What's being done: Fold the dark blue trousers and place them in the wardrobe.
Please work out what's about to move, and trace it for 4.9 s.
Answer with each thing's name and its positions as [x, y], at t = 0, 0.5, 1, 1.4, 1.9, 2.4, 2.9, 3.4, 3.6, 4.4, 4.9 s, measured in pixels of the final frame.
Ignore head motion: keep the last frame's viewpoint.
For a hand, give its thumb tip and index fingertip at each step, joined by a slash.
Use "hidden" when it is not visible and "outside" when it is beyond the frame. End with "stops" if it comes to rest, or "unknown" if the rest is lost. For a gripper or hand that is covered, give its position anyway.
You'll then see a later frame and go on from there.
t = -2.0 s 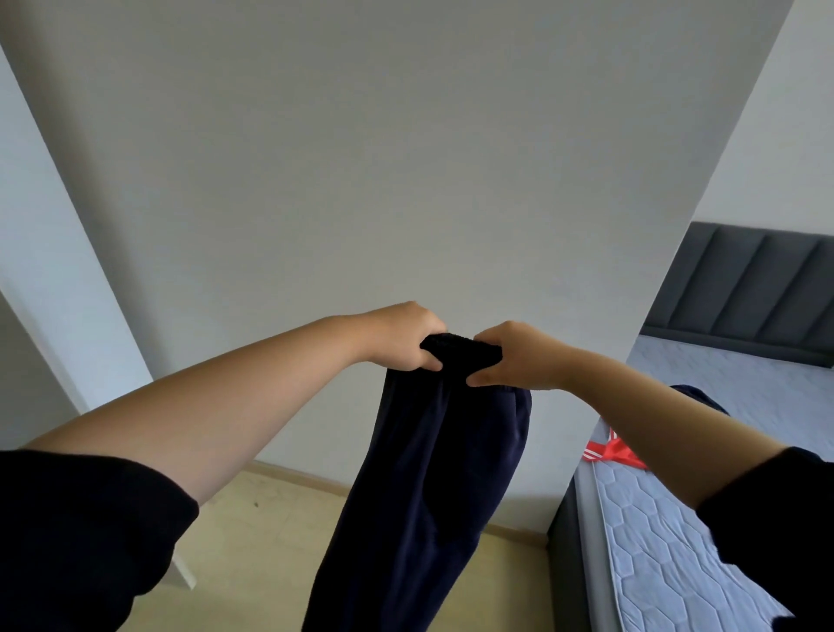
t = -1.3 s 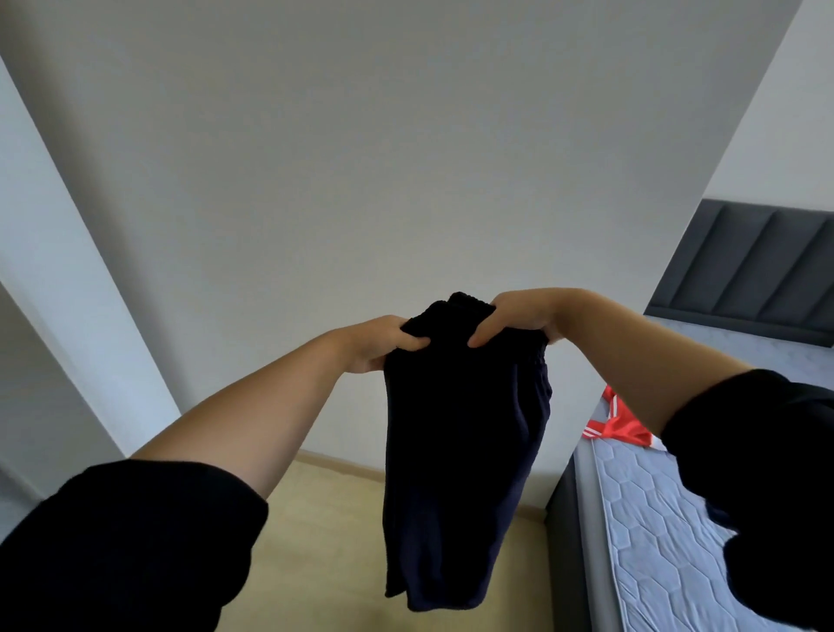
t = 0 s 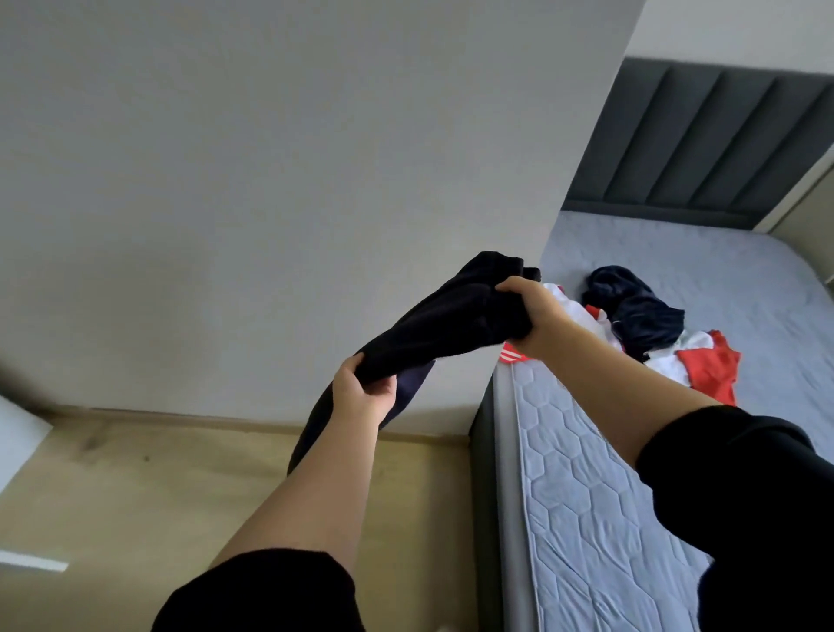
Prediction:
dark blue trousers with white stripes: [417, 336] [508, 407] [588, 481] [605, 529] [615, 530] [634, 558] [650, 569] [627, 558] [637, 561] [602, 536] [640, 552]
left hand: [370, 353]/[373, 344] [471, 416]/[472, 411] [577, 487]/[585, 483] [667, 580]/[665, 584] [610, 552]/[608, 540] [625, 580]/[627, 578] [530, 518]/[532, 513] [480, 529]/[466, 519] [526, 519]/[520, 492] [519, 461]/[522, 462] [566, 512]/[561, 486]
right hand: [491, 291]/[495, 292] [575, 395]/[572, 395] [663, 491]/[666, 491] [769, 596]/[760, 605] [750, 588]/[753, 598] outside [577, 551]/[587, 531] [574, 548]/[588, 527] [574, 550]/[589, 530] [613, 494]/[613, 495] [594, 524]/[599, 500]

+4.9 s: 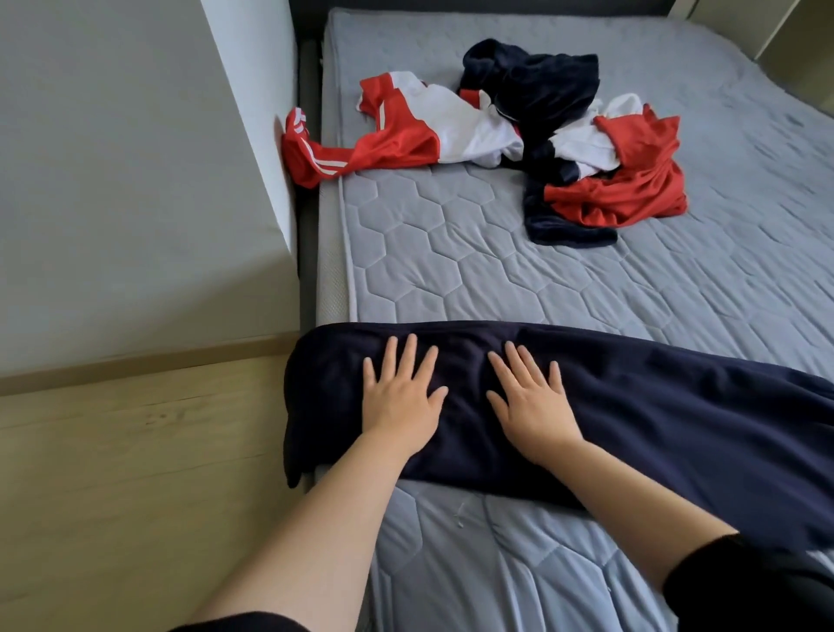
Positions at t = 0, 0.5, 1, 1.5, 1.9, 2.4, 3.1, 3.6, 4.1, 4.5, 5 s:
dark blue trousers with white stripes: [573, 410] [559, 412] [486, 405] [470, 398] [484, 401] [577, 423] [564, 411] [564, 418] [579, 432] [557, 431] [544, 409]
left hand: [440, 380]/[428, 339] [380, 377]/[377, 338] [300, 434]/[325, 457] [207, 423]/[221, 426] [259, 423]/[215, 395] [524, 458]/[516, 413] [560, 481]/[610, 438] [582, 514]/[631, 463] [503, 406]/[504, 355] [396, 356]/[399, 342] [334, 310]/[335, 318]
right hand: [492, 387]/[497, 347] [406, 397]/[415, 354] [373, 394]/[391, 352] [373, 394]/[392, 352] [382, 391]/[393, 354] [643, 463]/[647, 435] outside outside [766, 467]/[812, 411] [589, 352]/[587, 342] [595, 331]/[597, 343]

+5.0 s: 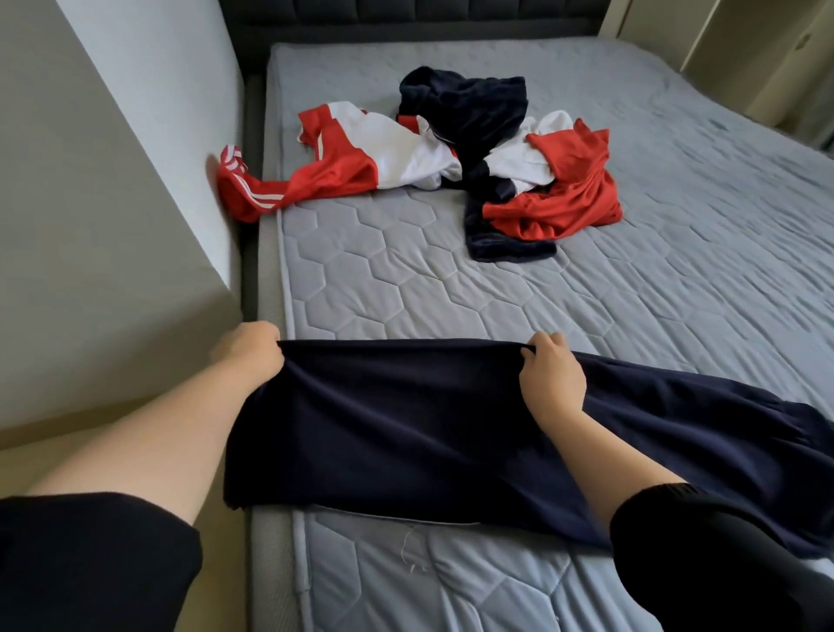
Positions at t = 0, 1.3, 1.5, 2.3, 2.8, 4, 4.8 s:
dark blue trousers with white stripes: [489, 430] [491, 431] [456, 439] [433, 435] [436, 426] [415, 445] [412, 452]
left hand: [269, 348]/[271, 355] [569, 458]/[573, 443] [487, 386]/[519, 402] [489, 442]/[490, 390] [511, 453]/[495, 415] [454, 494]/[445, 451] [511, 568]/[490, 534]
right hand: [533, 346]/[536, 357] [770, 447]/[781, 434] [597, 478]/[611, 418] [634, 448]/[658, 444] [619, 407]/[608, 411] [530, 474]/[545, 422] [573, 542]/[572, 524]

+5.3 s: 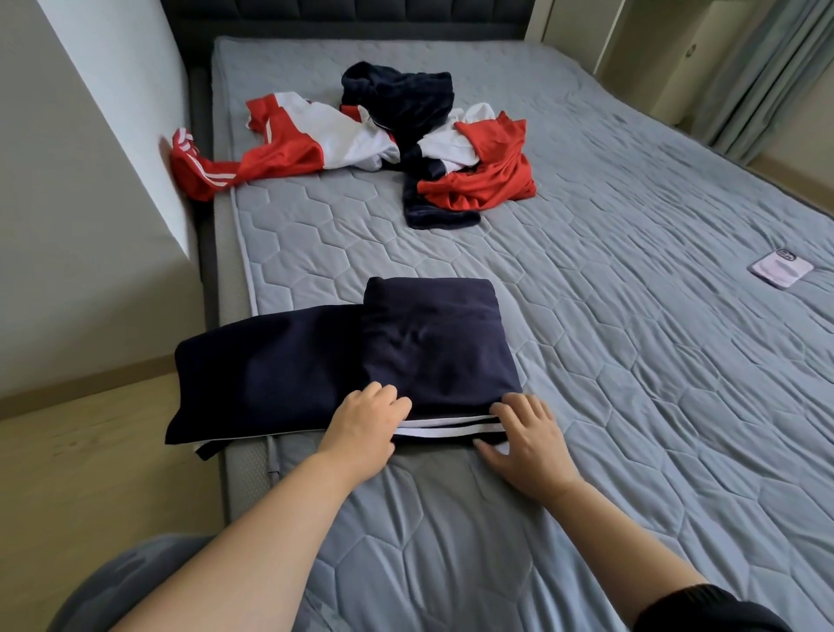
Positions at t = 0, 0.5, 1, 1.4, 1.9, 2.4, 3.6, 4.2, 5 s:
dark blue trousers with white stripes: [358, 365] [356, 360] [343, 372] [348, 371] [367, 367] [439, 352] [464, 252] [384, 373] [371, 403]
left hand: [386, 424]/[401, 411] [361, 365]/[358, 369] [356, 363]/[352, 354] [360, 365]/[345, 343] [420, 397]/[416, 365] [488, 380]/[494, 355] [348, 364]/[360, 357] [341, 394]/[321, 388] [355, 405]/[369, 377]
right hand: [487, 433]/[499, 416] [472, 358]/[472, 370] [377, 285]/[392, 302] [391, 290]/[402, 279] [465, 341]/[481, 356] [514, 290]/[535, 289] [452, 221]/[469, 206] [440, 350]/[468, 342] [423, 373]/[435, 371]

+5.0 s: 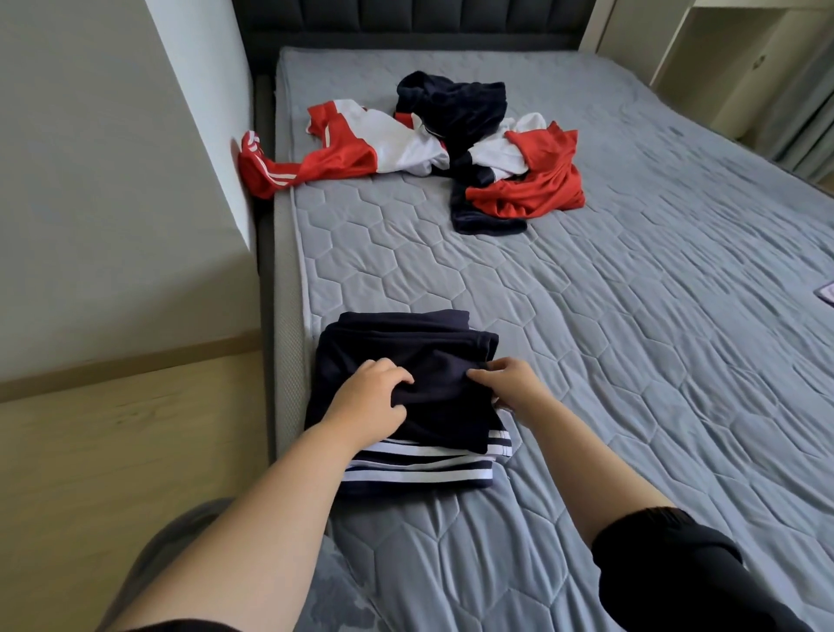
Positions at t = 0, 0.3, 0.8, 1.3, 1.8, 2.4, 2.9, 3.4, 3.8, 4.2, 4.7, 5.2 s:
dark blue trousers with white stripes: [414, 397] [415, 397] [410, 399] [393, 399] [393, 393] [395, 403] [379, 396] [388, 392] [391, 400] [387, 402] [404, 408] [397, 406]
left hand: [400, 398]/[414, 372] [398, 365]/[409, 374] [349, 344]/[366, 338] [337, 350]/[329, 356] [141, 407]/[146, 406] [267, 427]/[266, 402] [329, 444]/[330, 428] [383, 524]/[388, 526] [287, 429]/[293, 436] [337, 427]/[335, 422] [254, 426]/[263, 432] [259, 412]/[244, 409]
right hand: [466, 373]/[478, 373] [478, 328]/[463, 342] [445, 336]/[434, 334] [332, 271]/[325, 288] [332, 397]/[349, 379] [328, 504]/[306, 421] [385, 342]/[396, 330] [422, 316]/[433, 307] [355, 447]/[353, 417] [368, 360]/[367, 355] [323, 398]/[334, 353] [322, 400]/[333, 354]

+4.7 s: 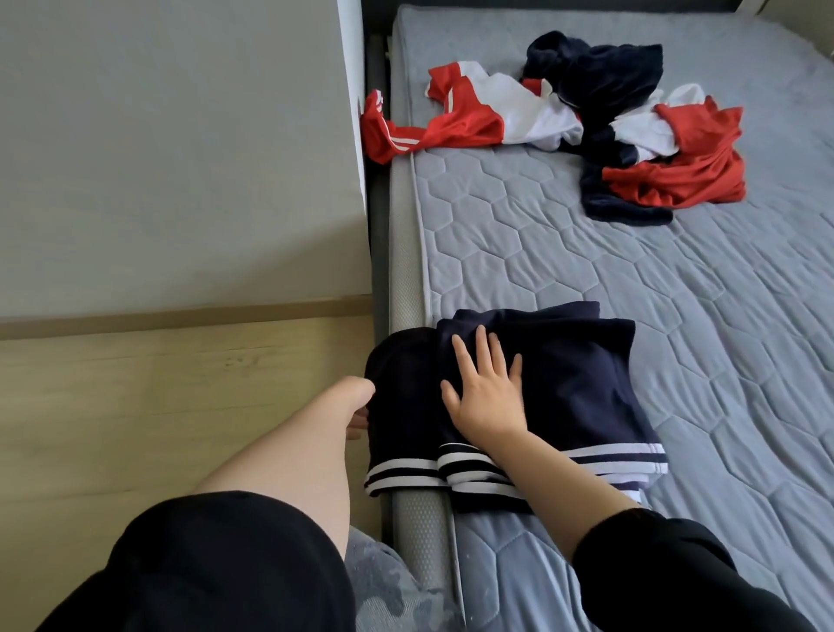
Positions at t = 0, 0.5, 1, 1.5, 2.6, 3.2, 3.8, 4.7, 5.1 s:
dark blue trousers with white stripes: [528, 404] [519, 401] [510, 405] [550, 407] [558, 398] [551, 401] [548, 402] stops
left hand: [370, 395]/[375, 402] [374, 381]/[361, 377] [417, 315]/[418, 330] [500, 337]/[523, 334] [522, 357]/[512, 317] [556, 385]/[542, 340] [502, 323]/[493, 305] [513, 339]/[494, 307] [553, 383]/[542, 340]
right hand: [443, 379]/[456, 334] [439, 380]/[453, 335] [495, 354]/[485, 342] [648, 364]/[599, 368] [646, 323]/[638, 318] [615, 336]/[615, 348] [595, 354]/[582, 350] [608, 374]/[601, 380] [608, 358]/[604, 375]

